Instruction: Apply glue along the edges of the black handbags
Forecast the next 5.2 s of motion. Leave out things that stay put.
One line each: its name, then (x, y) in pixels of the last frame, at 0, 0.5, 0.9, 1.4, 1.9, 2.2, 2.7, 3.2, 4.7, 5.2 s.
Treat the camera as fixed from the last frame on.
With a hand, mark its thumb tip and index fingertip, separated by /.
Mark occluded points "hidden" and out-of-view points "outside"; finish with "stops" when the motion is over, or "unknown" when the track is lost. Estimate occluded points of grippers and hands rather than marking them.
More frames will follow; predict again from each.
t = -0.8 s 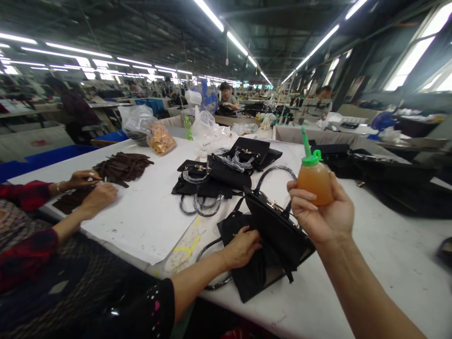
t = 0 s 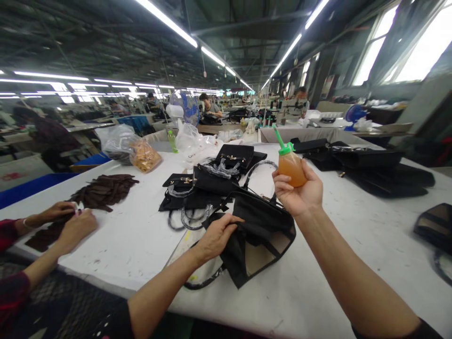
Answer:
glue squeeze bottle with green nozzle: (290, 167) (292, 166) (287, 180) (292, 211) (332, 243) (353, 278) (334, 276) (335, 270) (329, 301) (326, 311)
black handbag with open tan-lined sides: (254, 235) (251, 227) (242, 230) (248, 250) (249, 252) (247, 263) stops
left hand: (235, 226)/(237, 229) (235, 228)/(238, 208) (221, 192)/(233, 192) (253, 235)/(256, 206) (272, 222)/(273, 219) (277, 232)/(273, 227) stops
right hand: (299, 162)/(284, 161) (298, 163)/(287, 160) (293, 176)/(284, 172) (296, 206)/(289, 201) (338, 241)/(326, 229) (358, 275)/(351, 266) (331, 275)/(337, 266) (332, 274)/(337, 261) (327, 302)/(328, 282) (325, 316)/(325, 293)

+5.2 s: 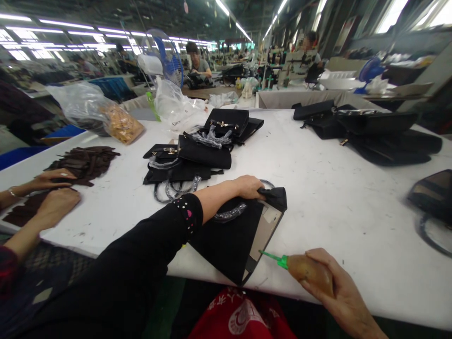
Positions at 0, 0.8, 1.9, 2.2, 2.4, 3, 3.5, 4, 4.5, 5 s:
glue squeeze bottle with green nozzle: (307, 271) (305, 282) (305, 286) (305, 287) (307, 295) (317, 276) (318, 262) (312, 255) (312, 259) (313, 260)
black handbag with open tan-lined sides: (237, 233) (234, 231) (235, 233) (235, 231) (235, 232) (237, 206) (238, 223) (235, 239) (235, 240) (234, 243)
left hand: (266, 200)/(260, 196) (265, 199)/(259, 196) (264, 198)/(259, 195) (264, 198)/(258, 195) (264, 198)/(259, 194) (262, 173)/(256, 171) (245, 203)/(254, 197) (241, 215)/(251, 210) (240, 216)/(250, 208) (239, 219)/(250, 211)
right hand: (305, 275)/(308, 256) (305, 286)/(306, 266) (300, 280)/(302, 270) (298, 289)/(302, 274) (301, 292)/(302, 275) (312, 278)/(316, 262) (315, 261)/(320, 249) (310, 260)/(313, 245) stops

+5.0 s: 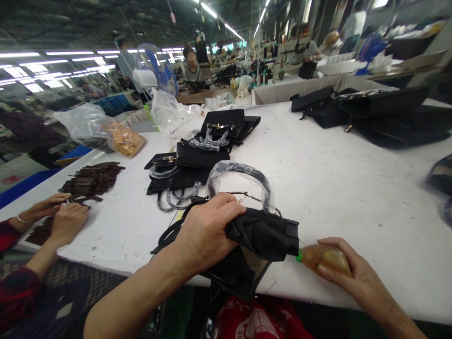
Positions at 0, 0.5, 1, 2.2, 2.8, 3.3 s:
glue squeeze bottle with green nozzle: (323, 260) (321, 264) (328, 275) (324, 280) (328, 277) (326, 285)
black handbag with open tan-lined sides: (232, 250) (233, 255) (236, 256) (245, 261) (245, 264) (243, 265)
left hand: (236, 224)/(246, 215) (234, 227)/(245, 218) (235, 226)/(246, 218) (237, 229)/(249, 223) stops
right hand: (317, 260)/(318, 244) (317, 268)/(320, 251) (322, 270)/(321, 255) (318, 275)/(316, 264) (322, 274)/(323, 261) (319, 282)/(319, 267)

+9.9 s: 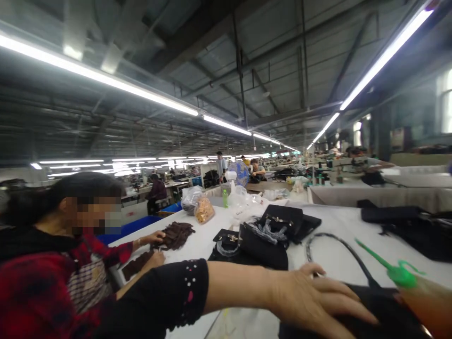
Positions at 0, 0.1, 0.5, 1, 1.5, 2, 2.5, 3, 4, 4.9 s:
glue squeeze bottle with green nozzle: hidden hidden (378, 303) (393, 314) (385, 309) (380, 312) (358, 297) (370, 300) hidden outside
black handbag with open tan-lined sides: (346, 315) (354, 336) (325, 323) (313, 323) (306, 327) (302, 315) (294, 296) (287, 297) outside outside
left hand: (320, 330)/outside (315, 315)/(340, 332) outside/(334, 291) outside (320, 322)/(333, 324) (309, 332)/outside unknown

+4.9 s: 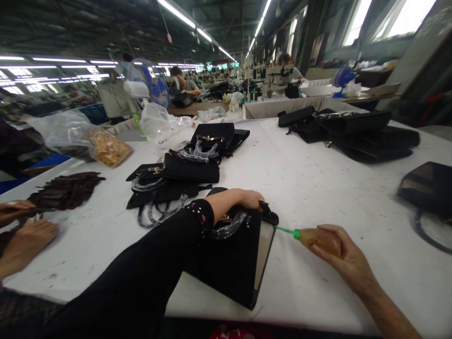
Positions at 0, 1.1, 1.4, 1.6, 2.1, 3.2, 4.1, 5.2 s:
glue squeeze bottle with green nozzle: (318, 242) (317, 244) (317, 242) (317, 244) (320, 246) (309, 257) (308, 273) (314, 299)
right hand: (311, 246)/(318, 229) (311, 247)/(317, 233) (311, 245)/(318, 232) (311, 246)/(318, 234) (312, 246)/(321, 236) (306, 260)/(307, 245) (307, 278)/(306, 260) (306, 301)/(305, 283)

